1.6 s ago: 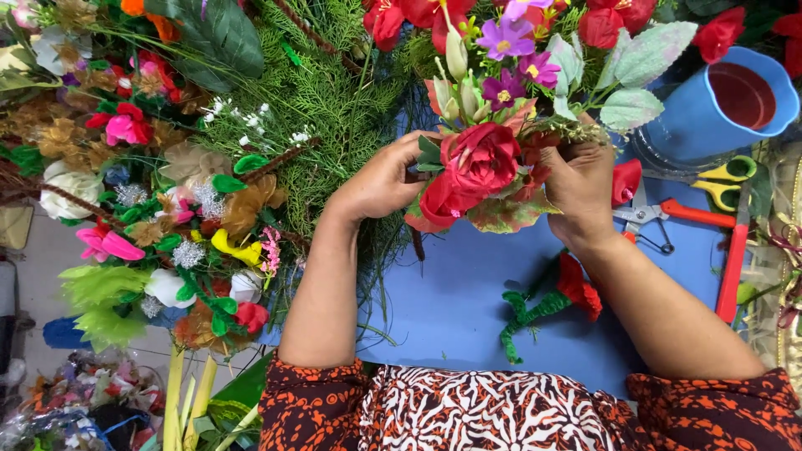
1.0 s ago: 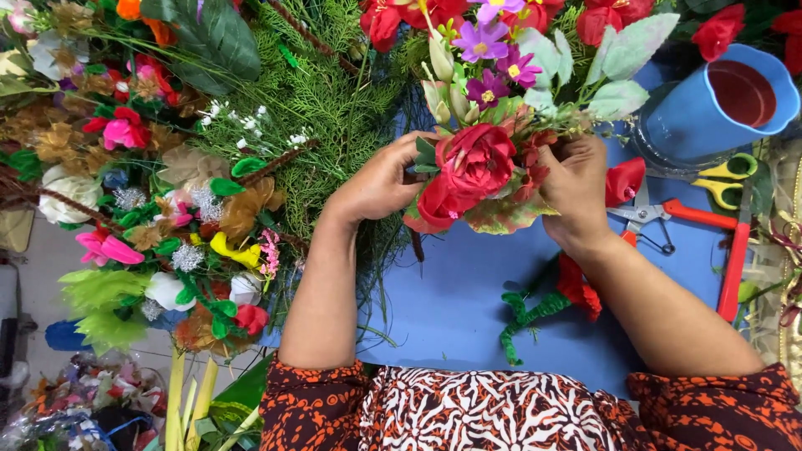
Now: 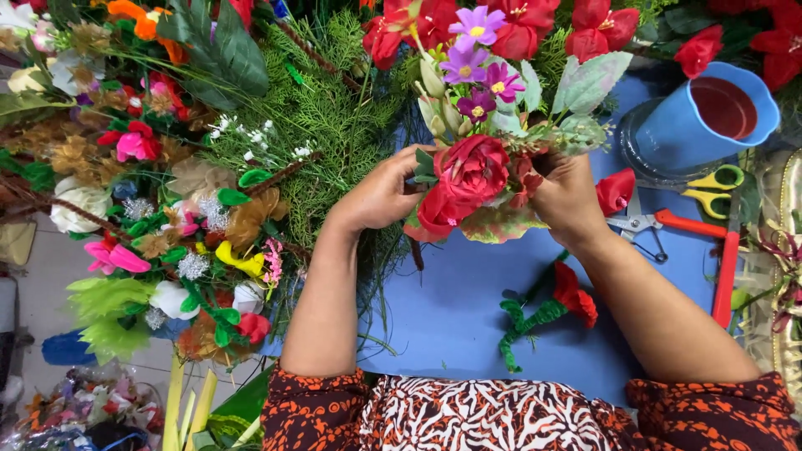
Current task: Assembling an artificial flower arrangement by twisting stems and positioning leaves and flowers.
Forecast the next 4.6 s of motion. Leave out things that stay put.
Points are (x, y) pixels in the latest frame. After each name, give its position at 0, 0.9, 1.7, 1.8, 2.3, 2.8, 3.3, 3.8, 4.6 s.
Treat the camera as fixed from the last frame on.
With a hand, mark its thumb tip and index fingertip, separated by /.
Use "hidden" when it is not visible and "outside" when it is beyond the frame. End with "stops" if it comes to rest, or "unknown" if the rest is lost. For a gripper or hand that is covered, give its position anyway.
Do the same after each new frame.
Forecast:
pale green artificial leaf sprig: (564, 103) (556, 93) (561, 89) (558, 88) (554, 87) (555, 96) (556, 97) (562, 100) (560, 110)
right hand: (501, 157)/(506, 169) (543, 148)/(543, 137) (528, 176)/(528, 156) (561, 171)/(535, 160) (582, 115)/(567, 106) (537, 146)/(537, 132) (533, 148)/(540, 132) (534, 163)/(547, 137) (521, 164)/(528, 151)

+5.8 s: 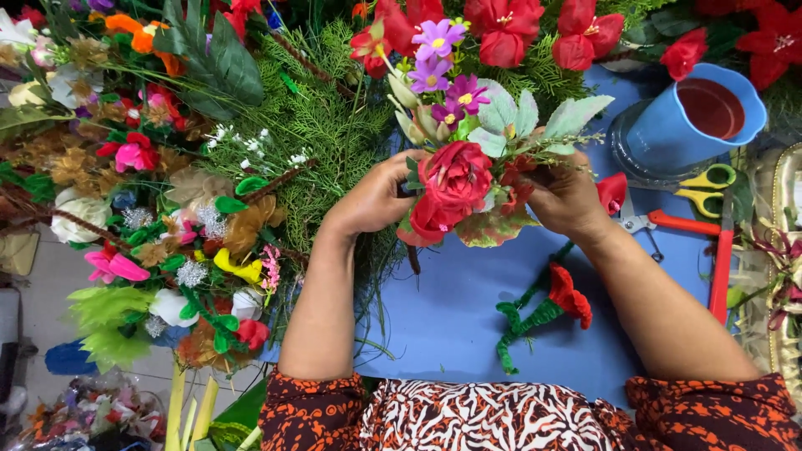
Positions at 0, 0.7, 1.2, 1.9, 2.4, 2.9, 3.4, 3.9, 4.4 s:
left hand: (427, 198)/(445, 179) (432, 202)/(446, 171) (434, 201)/(446, 169) (434, 202)/(446, 164) (438, 206)/(448, 169) (438, 202)/(448, 170) (441, 206)/(449, 169) stops
right hand: (507, 175)/(514, 174) (519, 168)/(529, 153) (526, 170)/(534, 149) (524, 158)/(532, 149) (534, 154)/(534, 147) (533, 158)/(537, 151) (523, 163)/(533, 136) (529, 153)/(535, 128) (577, 202)/(563, 189)

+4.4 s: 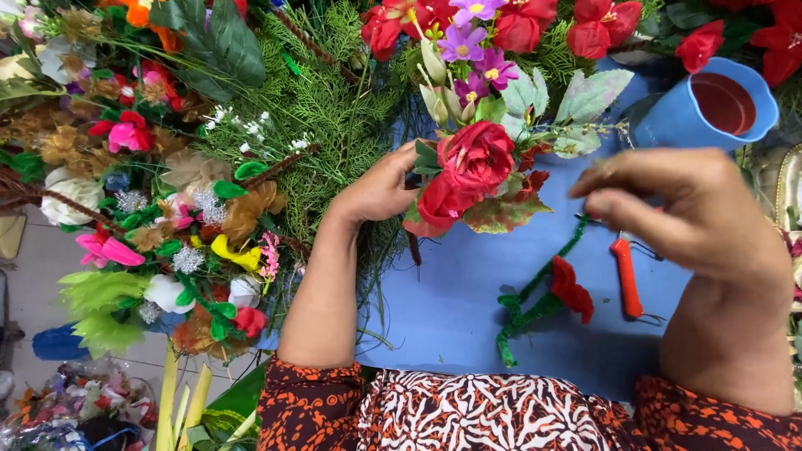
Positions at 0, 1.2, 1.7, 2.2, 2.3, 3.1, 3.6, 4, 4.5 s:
right hand: (590, 195)/(575, 183) (518, 222)/(515, 139) (535, 215)/(528, 147) (513, 209)/(515, 122) (516, 206)/(520, 126) (526, 209)/(534, 122) (523, 215)/(520, 145) (534, 221)/(521, 143) (523, 222)/(520, 148)

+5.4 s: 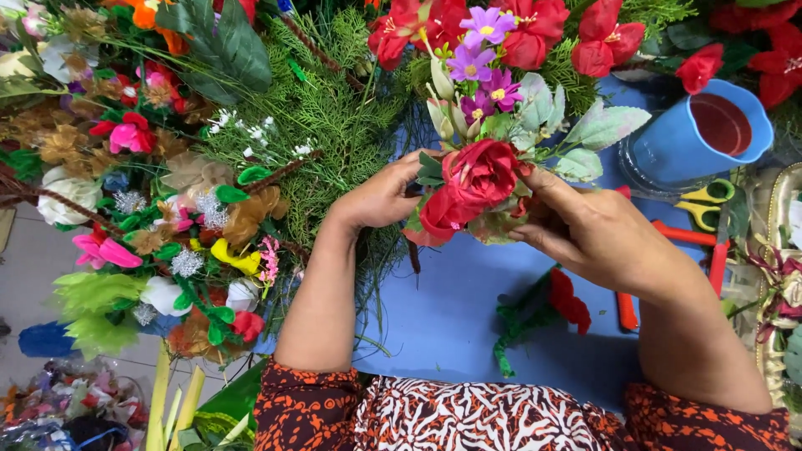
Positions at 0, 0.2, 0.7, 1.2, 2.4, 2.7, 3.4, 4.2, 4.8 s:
pale green artificial leaf sprig: (574, 125) (574, 125) (574, 131) (573, 131) (577, 133) (577, 134) (590, 131) (667, 131) (645, 138)
right hand: (523, 236)/(515, 173) (551, 243)/(540, 170) (573, 196)/(631, 192) (530, 177)/(534, 160) (515, 159)/(526, 174) (518, 177)/(529, 185) (539, 176)/(550, 186) (588, 141)/(586, 132) (570, 140)/(570, 129)

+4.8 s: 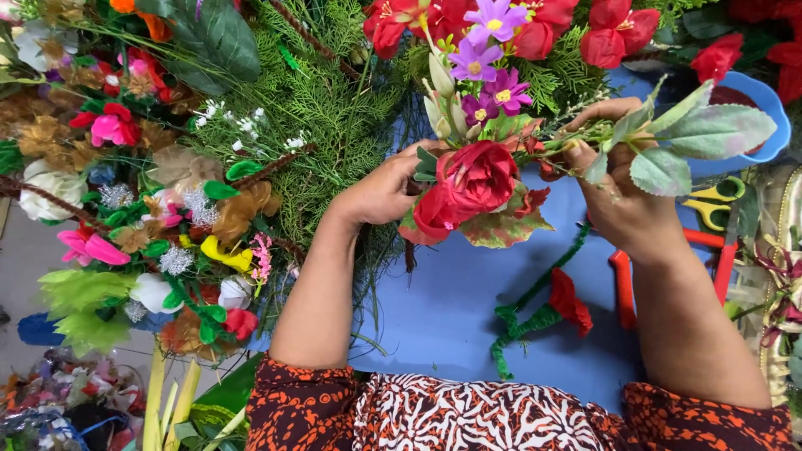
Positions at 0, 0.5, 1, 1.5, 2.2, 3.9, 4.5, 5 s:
pale green artificial leaf sprig: (659, 135) (629, 152) (644, 159) (634, 156) (642, 161) (630, 147) (640, 129) (618, 115)
right hand: (578, 137)/(579, 124) (554, 167)/(570, 140) (567, 148)/(571, 135) (570, 157)/(566, 144) (566, 150)/(573, 135) (555, 147)/(569, 139) (571, 140)/(565, 147) (563, 143)/(557, 155)

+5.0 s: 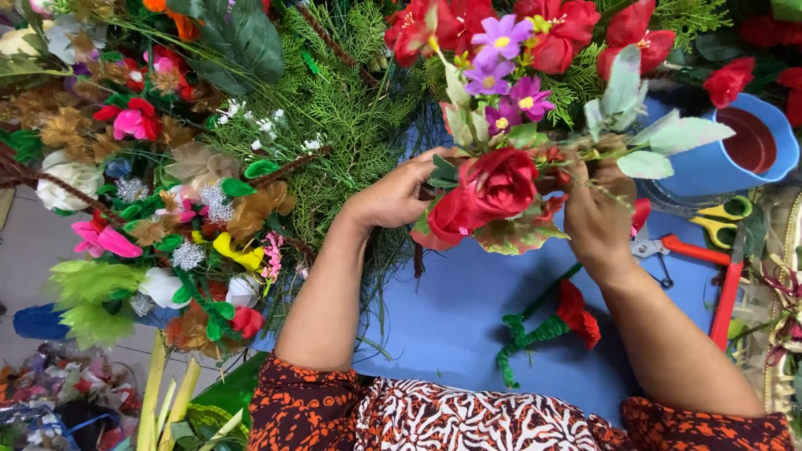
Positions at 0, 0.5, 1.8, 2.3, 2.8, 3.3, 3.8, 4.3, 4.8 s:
pale green artificial leaf sprig: (632, 130) (651, 148) (610, 114) (609, 103) (613, 109) (621, 114) (612, 129) (599, 127) (584, 135)
right hand: (576, 155)/(569, 167) (588, 156)/(593, 146) (564, 160)/(576, 203) (584, 149)/(607, 118) (595, 138)/(598, 145) (590, 147)/(597, 181) (575, 171)/(571, 152) (558, 168)/(552, 162) (550, 164)/(547, 198)

